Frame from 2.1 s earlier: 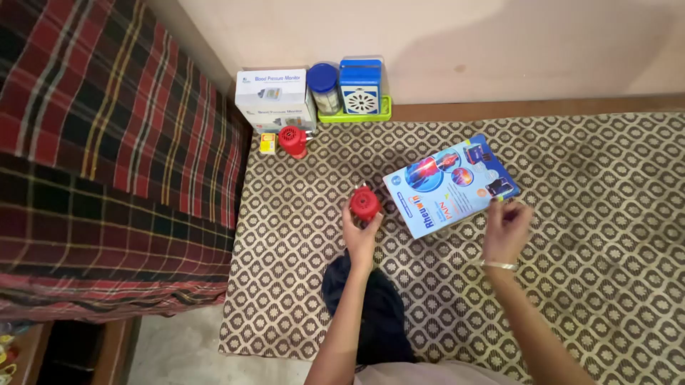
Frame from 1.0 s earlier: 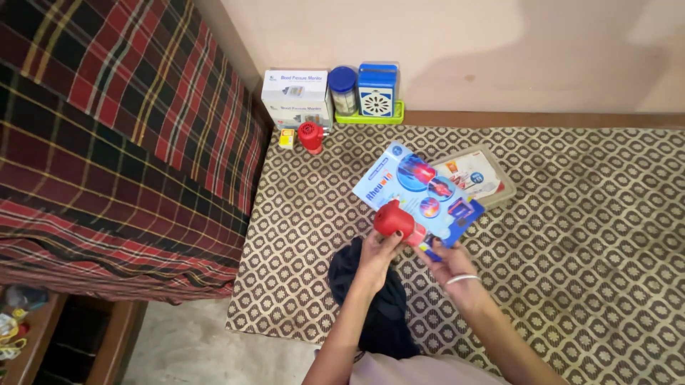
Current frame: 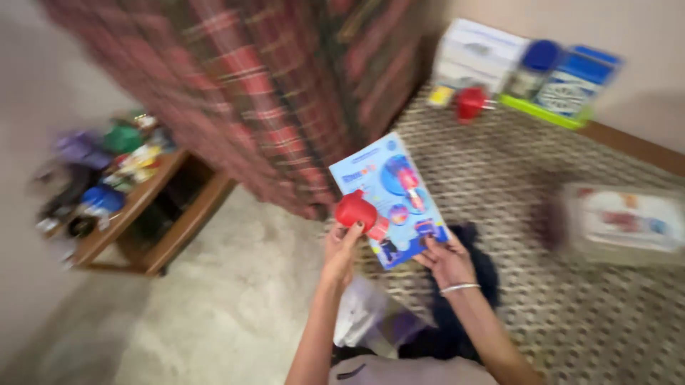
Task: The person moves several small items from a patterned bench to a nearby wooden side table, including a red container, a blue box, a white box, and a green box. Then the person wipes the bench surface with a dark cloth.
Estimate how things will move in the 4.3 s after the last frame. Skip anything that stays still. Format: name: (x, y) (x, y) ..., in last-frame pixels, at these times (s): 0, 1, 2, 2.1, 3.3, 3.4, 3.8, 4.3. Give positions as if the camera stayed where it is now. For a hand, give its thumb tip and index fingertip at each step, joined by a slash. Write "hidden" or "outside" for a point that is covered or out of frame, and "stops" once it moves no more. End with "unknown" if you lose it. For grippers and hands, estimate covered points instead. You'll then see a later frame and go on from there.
red plug-in mosquito repellent: (356, 212) (198, 238) (140, 207) (139, 208) (172, 209) (176, 202) (169, 200) (153, 201)
blue printed medicine booklet: (390, 199) (217, 175) (147, 133) (145, 130) (177, 128) (179, 135) (167, 154) (139, 166)
left hand: (360, 225)/(360, 215) (110, 242)/(98, 235) (35, 169)/(15, 175) (32, 168)/(12, 175) (70, 177)/(51, 182) (74, 165)/(58, 170) (82, 169)/(65, 171) (74, 190)/(54, 180)
right hand: (427, 239)/(425, 229) (243, 191)/(242, 181) (164, 132)/(161, 125) (160, 128)/(159, 124) (185, 135)/(187, 127) (186, 137)/(189, 131) (178, 140)/(178, 136) (148, 153)/(146, 149)

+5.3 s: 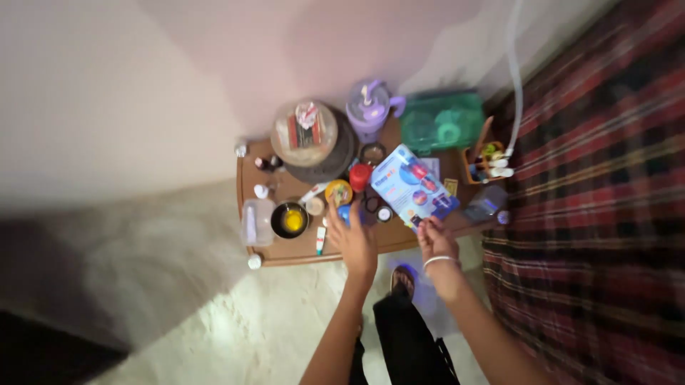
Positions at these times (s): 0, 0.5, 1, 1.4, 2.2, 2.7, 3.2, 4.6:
left hand: (365, 226)/(354, 199) (404, 257)/(390, 226) outside outside outside outside outside outside
right hand: (428, 223)/(431, 220) (517, 276)/(517, 267) outside outside outside outside outside outside

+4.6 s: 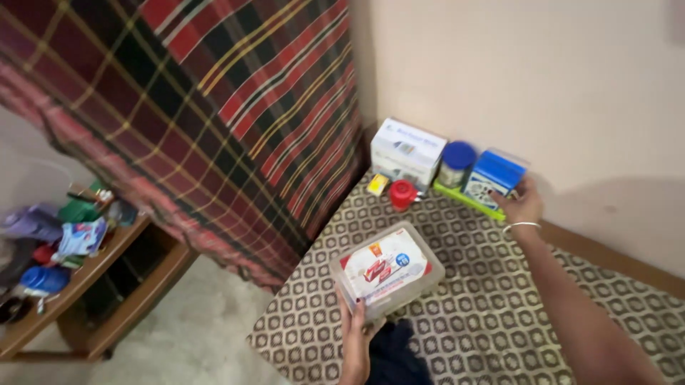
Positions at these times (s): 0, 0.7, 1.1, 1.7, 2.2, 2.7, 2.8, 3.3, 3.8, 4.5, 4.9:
clear plastic container with labelled lid: (386, 269) (247, 301) (88, 321) (10, 299) (4, 291) outside outside outside outside stops
blue box with white floral cutout: (492, 180) (359, 269) (216, 259) (154, 211) (137, 184) (135, 187) (136, 181) (148, 182) (133, 193) (70, 203) (70, 203)
left hand: (361, 302)/(338, 289) (214, 334)/(211, 317) (55, 367)/(63, 358) outside outside outside outside outside outside outside/(6, 214) (176, 191)/(188, 196)
right hand: (491, 192)/(513, 179) (364, 283)/(381, 266) (209, 278)/(226, 248) (125, 225)/(140, 202) (93, 191)/(109, 173) (95, 197)/(108, 180) (94, 190)/(106, 175) (110, 190)/(112, 170) (76, 194)/(83, 172) (60, 200)/(59, 197) (180, 196)/(172, 188)

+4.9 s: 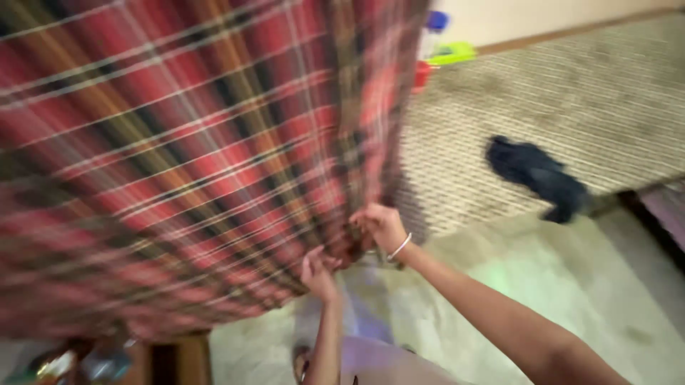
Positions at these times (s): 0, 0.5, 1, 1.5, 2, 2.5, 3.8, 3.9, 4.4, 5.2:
red plug-in mosquito repellent: (421, 75) (421, 75) (431, 83) (444, 83) (434, 106) (404, 188) outside outside outside outside
clear jar with dark blue lid: (433, 30) (433, 30) (433, 30) (452, 24) (474, 37) (426, 149) outside outside outside outside
left hand: (310, 255)/(319, 249) (459, 160)/(463, 159) (447, 83)/(430, 67) (463, 79)/(446, 70) (454, 96)/(432, 93) (423, 177)/(399, 183) outside outside outside outside
right hand: (365, 218)/(355, 219) (517, 158)/(513, 153) (521, 88)/(516, 84) (458, 39)/(461, 5) (472, 45)/(482, 24) (432, 157)/(429, 132) outside outside outside outside

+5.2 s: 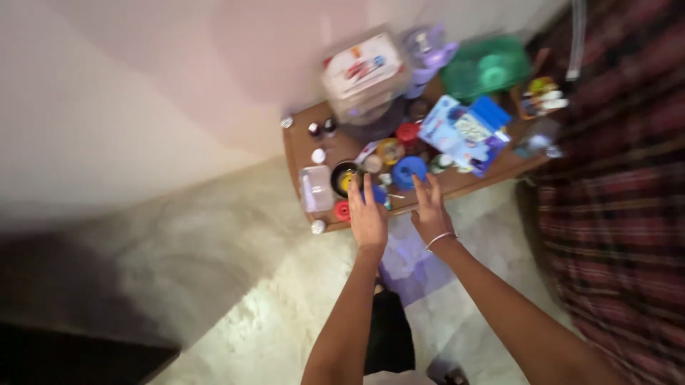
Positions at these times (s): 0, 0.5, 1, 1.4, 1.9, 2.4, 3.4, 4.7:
left hand: (378, 205)/(368, 174) (550, 245)/(537, 211) outside outside outside outside outside outside
right hand: (416, 214)/(415, 176) (596, 276)/(632, 238) outside outside outside outside outside outside

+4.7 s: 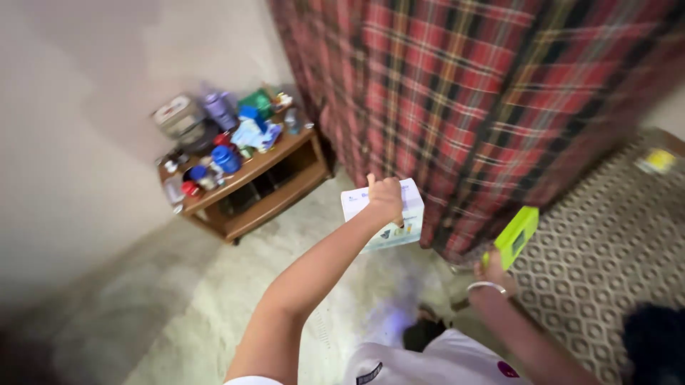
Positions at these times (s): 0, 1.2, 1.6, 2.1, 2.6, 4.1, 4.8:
white blood pressure monitor box: (383, 214) (198, 114) (168, 75) (167, 65) (158, 49) (175, 56) hidden
lime green pencil box: (514, 238) (277, 102) (264, 72) (263, 72) (255, 78) (255, 78) hidden
left hand: (399, 230)/(391, 189) (226, 121)/(204, 119) (200, 97)/(176, 74) (198, 90)/(177, 69) (198, 82)/(175, 54) (380, 139)/(377, 113) (532, 288)/(542, 299)
right hand: (492, 247)/(498, 255) (299, 113)/(301, 123) (287, 90)/(300, 91) (286, 101)/(298, 90) (300, 107)/(308, 94) (378, 162)/(384, 164) (527, 299)/(527, 301)

